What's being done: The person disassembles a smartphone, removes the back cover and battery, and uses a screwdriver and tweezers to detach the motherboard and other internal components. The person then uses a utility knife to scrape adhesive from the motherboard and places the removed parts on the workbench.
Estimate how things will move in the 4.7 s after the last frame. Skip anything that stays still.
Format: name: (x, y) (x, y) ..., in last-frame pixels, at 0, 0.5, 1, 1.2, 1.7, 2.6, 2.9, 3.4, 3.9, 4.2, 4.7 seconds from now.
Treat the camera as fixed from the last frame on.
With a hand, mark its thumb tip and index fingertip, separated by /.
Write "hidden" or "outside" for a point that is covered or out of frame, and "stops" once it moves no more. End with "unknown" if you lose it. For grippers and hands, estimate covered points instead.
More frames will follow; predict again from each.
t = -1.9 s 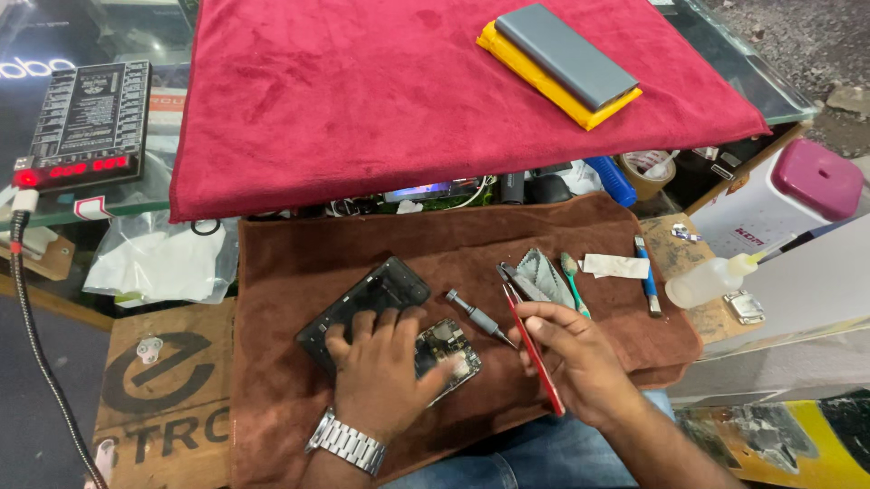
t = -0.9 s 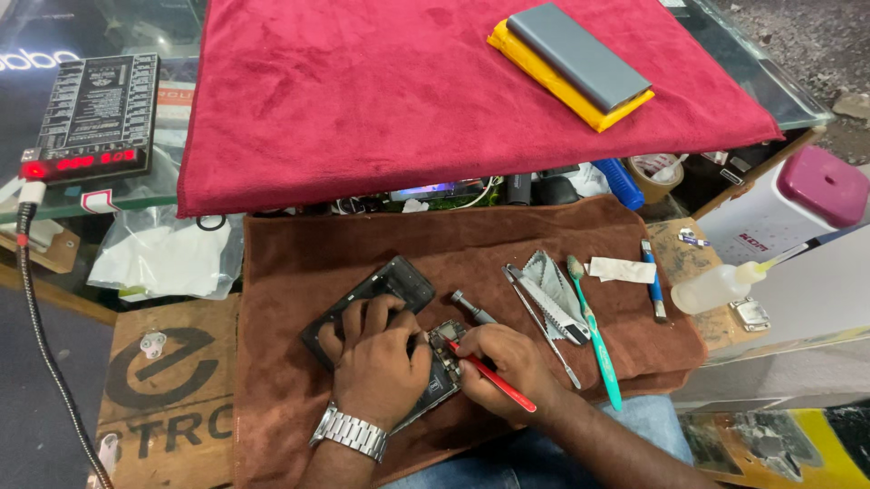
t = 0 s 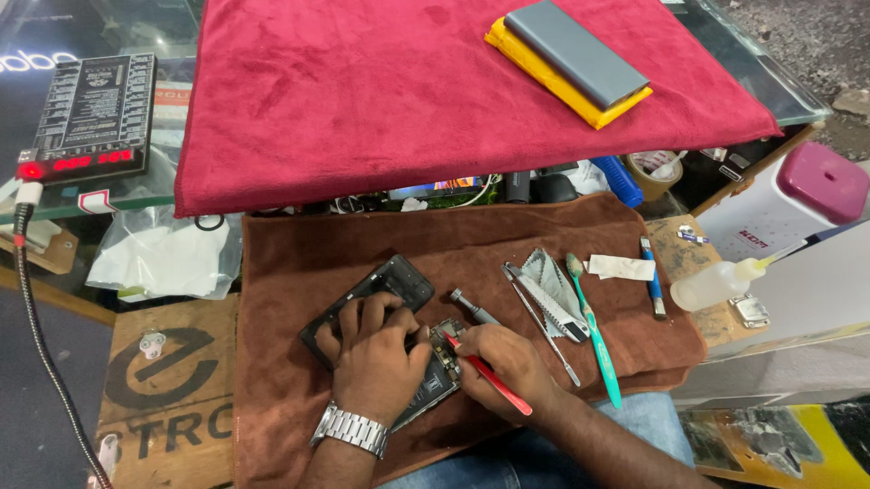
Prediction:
red tweezers: (489, 376) (491, 377) (492, 379) (492, 380) (491, 381) (492, 361) (490, 362) (474, 345) (476, 332) (553, 342) (532, 336)
left hand: (426, 341)/(416, 334) (424, 342)/(420, 332) (423, 339)/(420, 329) (424, 340)/(420, 331) (428, 339)/(427, 327) (424, 324)/(421, 317) (401, 312)/(396, 300) (396, 315)/(381, 294) (399, 319)/(390, 296) (414, 327)/(424, 317) (438, 343)/(438, 324)
right hand: (461, 366)/(463, 349) (462, 368)/(462, 351) (464, 369)/(464, 352) (465, 369)/(464, 354) (465, 371)/(464, 356) (470, 351)/(473, 330) (466, 352)/(463, 336) (472, 392)/(455, 337) (477, 374)/(462, 321) (529, 331)/(507, 323) (500, 343)/(495, 334)

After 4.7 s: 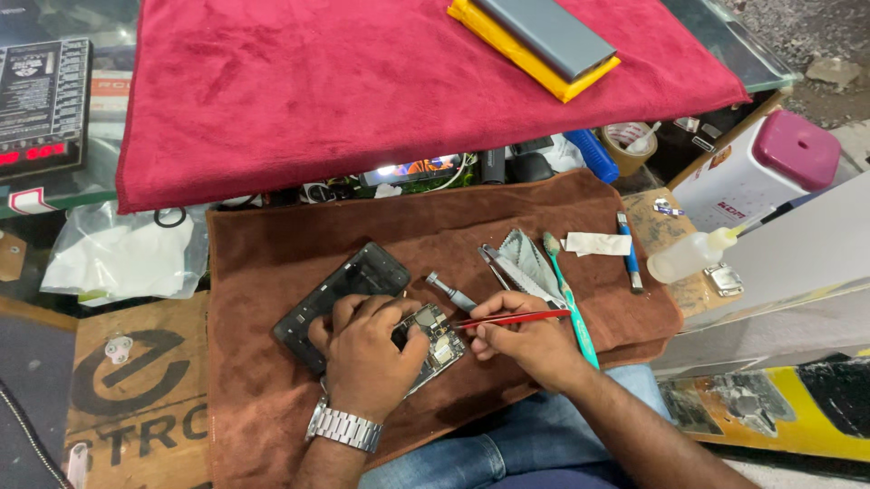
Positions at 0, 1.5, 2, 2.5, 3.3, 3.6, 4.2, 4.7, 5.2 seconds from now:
red tweezers: (514, 319) (521, 304) (537, 294) (538, 295) (532, 300) (527, 302) (510, 310) (513, 306) (507, 301)
phone motherboard: (436, 337) (439, 330) (461, 289) (462, 291) (452, 299) (428, 310) (436, 320) stops
opened smartphone body: (420, 364) (415, 354) (424, 353) (338, 378) stops
left hand: (418, 331)/(417, 312) (438, 336)/(416, 308) (414, 321)/(408, 295) (417, 330)/(413, 316) (458, 345)/(415, 275) (434, 322)/(417, 276) (439, 329)/(434, 287) stops
right hand: (482, 328)/(477, 319) (490, 309)/(482, 311) (519, 288)/(511, 284) (520, 288)/(514, 284) (511, 296)/(503, 291) (509, 305)/(499, 294) (492, 314)/(481, 299) (493, 310)/(481, 299) (490, 302)/(478, 298)

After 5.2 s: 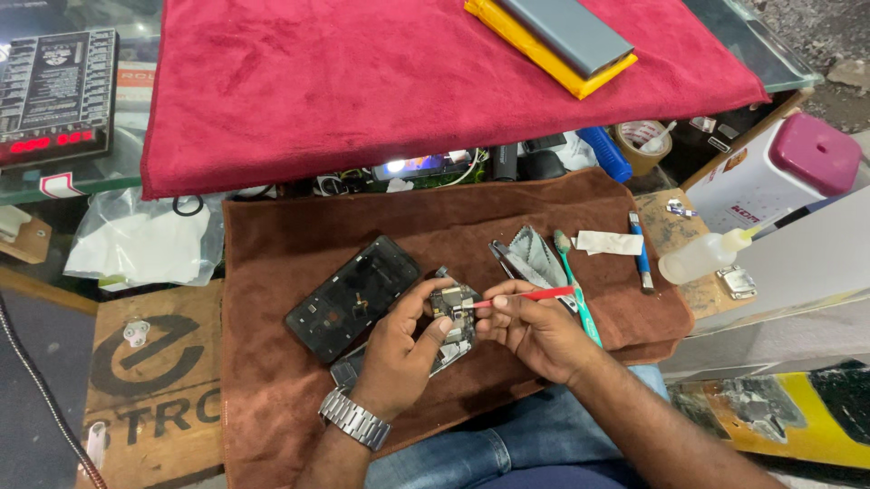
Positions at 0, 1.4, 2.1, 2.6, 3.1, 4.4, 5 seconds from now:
red tweezers: (519, 299) (518, 301) (520, 301) (505, 278) (507, 284) (520, 298) (517, 302)
phone motherboard: (454, 314) (451, 313) (447, 310) (368, 317) (394, 304) (413, 300) (426, 307)
left hand: (451, 322)/(452, 283) (448, 318)/(448, 283) (444, 318)/(441, 283) (356, 317)/(357, 297) (386, 304)/(383, 283) (431, 308)/(398, 263) (432, 303)/(416, 276)
right hand: (503, 298)/(490, 294) (502, 305)/(490, 294) (504, 303)/(492, 296) (484, 275)/(476, 268) (486, 283)/(476, 273) (499, 299)/(487, 293) (499, 303)/(485, 290)

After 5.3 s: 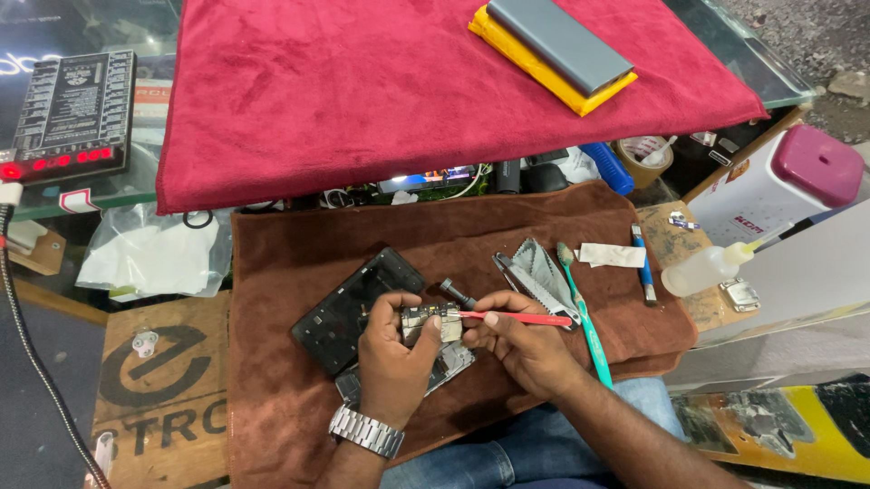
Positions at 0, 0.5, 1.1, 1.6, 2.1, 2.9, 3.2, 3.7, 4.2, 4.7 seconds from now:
red tweezers: (515, 318) (516, 315) (511, 314) (512, 310) (513, 306) (480, 345) (476, 346) (462, 305) (526, 321) (510, 336)
phone motherboard: (430, 322) (433, 317) (434, 319) (445, 318) (442, 314) (386, 295) (383, 296) (382, 299) (432, 304) (443, 309)
left hand: (436, 318)/(420, 301) (440, 320)/(429, 291) (447, 324)/(428, 303) (442, 330)/(431, 310) (436, 326)/(419, 294) (399, 314)/(384, 285) (398, 315)/(381, 286) (397, 325)/(373, 285) (424, 331)/(413, 288) (431, 334)/(426, 288)
right hand: (494, 315)/(481, 307) (493, 314)/(483, 304) (492, 314)/(486, 305) (497, 312)/(493, 300) (502, 305)/(493, 294) (456, 339)/(463, 331) (451, 338)/(458, 333) (439, 304)/(446, 296) (498, 308)/(492, 298) (465, 333)/(472, 306)

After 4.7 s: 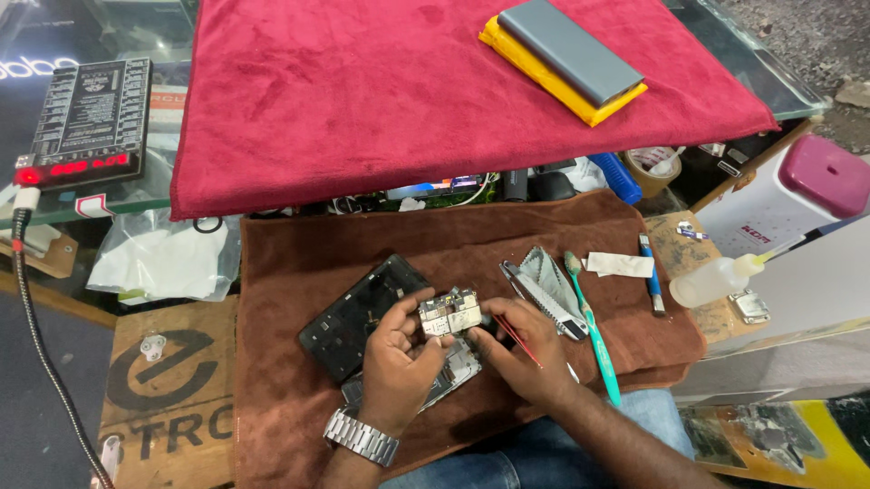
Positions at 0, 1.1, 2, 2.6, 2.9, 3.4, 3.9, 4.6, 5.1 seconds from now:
red tweezers: (517, 340) (528, 353) (520, 351) (528, 351) (523, 352) (495, 341) (469, 330) stops
phone motherboard: (450, 312) (460, 314) (453, 320) (389, 337) (380, 341) (423, 305) (432, 312) (434, 316) (433, 320)
left hand: (438, 337)/(434, 291) (436, 323)/(444, 310) (460, 332)/(449, 333) (373, 316)/(405, 301) (347, 318)/(394, 291) (432, 323)/(419, 290) (442, 331)/(424, 286) stops
right hand: (472, 337)/(479, 309) (489, 323)/(490, 324) (493, 328)/(493, 312) (504, 326)/(500, 308) (498, 327)/(501, 308) (514, 337)/(530, 292) (476, 341)/(475, 327) stops

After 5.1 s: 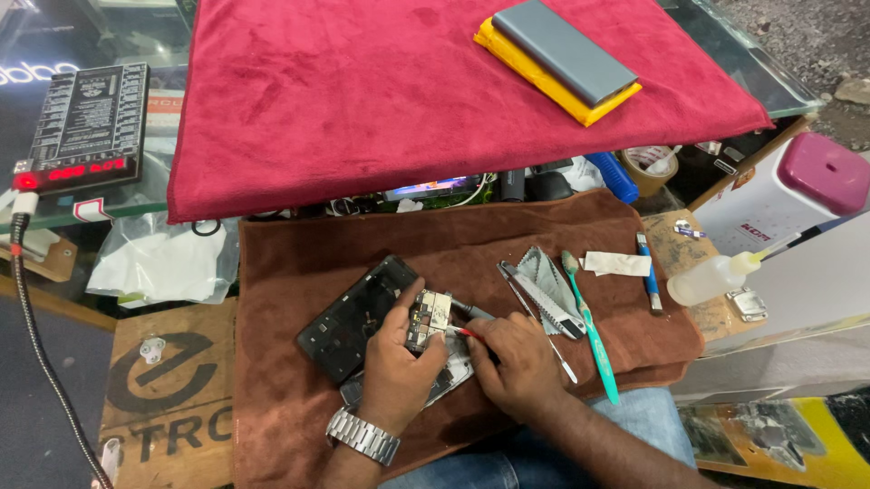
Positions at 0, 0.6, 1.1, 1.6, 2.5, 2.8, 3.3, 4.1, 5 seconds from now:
red tweezers: (462, 331) (466, 331) (464, 330) (471, 335) (510, 323) stops
phone motherboard: (430, 321) (430, 320) (427, 322) (435, 326) (419, 323) (415, 322) (416, 325) (427, 341) (465, 370)
silver utility knife: (542, 302) (542, 302) (542, 302) (542, 302) (525, 281) (546, 282) (503, 336) (625, 401) (625, 432)
left hand: (441, 337)/(422, 282) (440, 337)/(417, 286) (443, 337)/(415, 290) (446, 339)/(425, 291) (433, 336)/(411, 290) (434, 331)/(416, 292) (433, 334)/(421, 296) (427, 358)/(415, 298) (475, 401)/(464, 326)
right hand: (472, 342)/(470, 329) (472, 341)/(472, 330) (468, 341)/(469, 329) (472, 343)/(472, 332) (530, 292)/(531, 272) (552, 263)/(542, 270) (505, 335)/(488, 300) (575, 382)/(553, 352) (547, 424)/(547, 396)

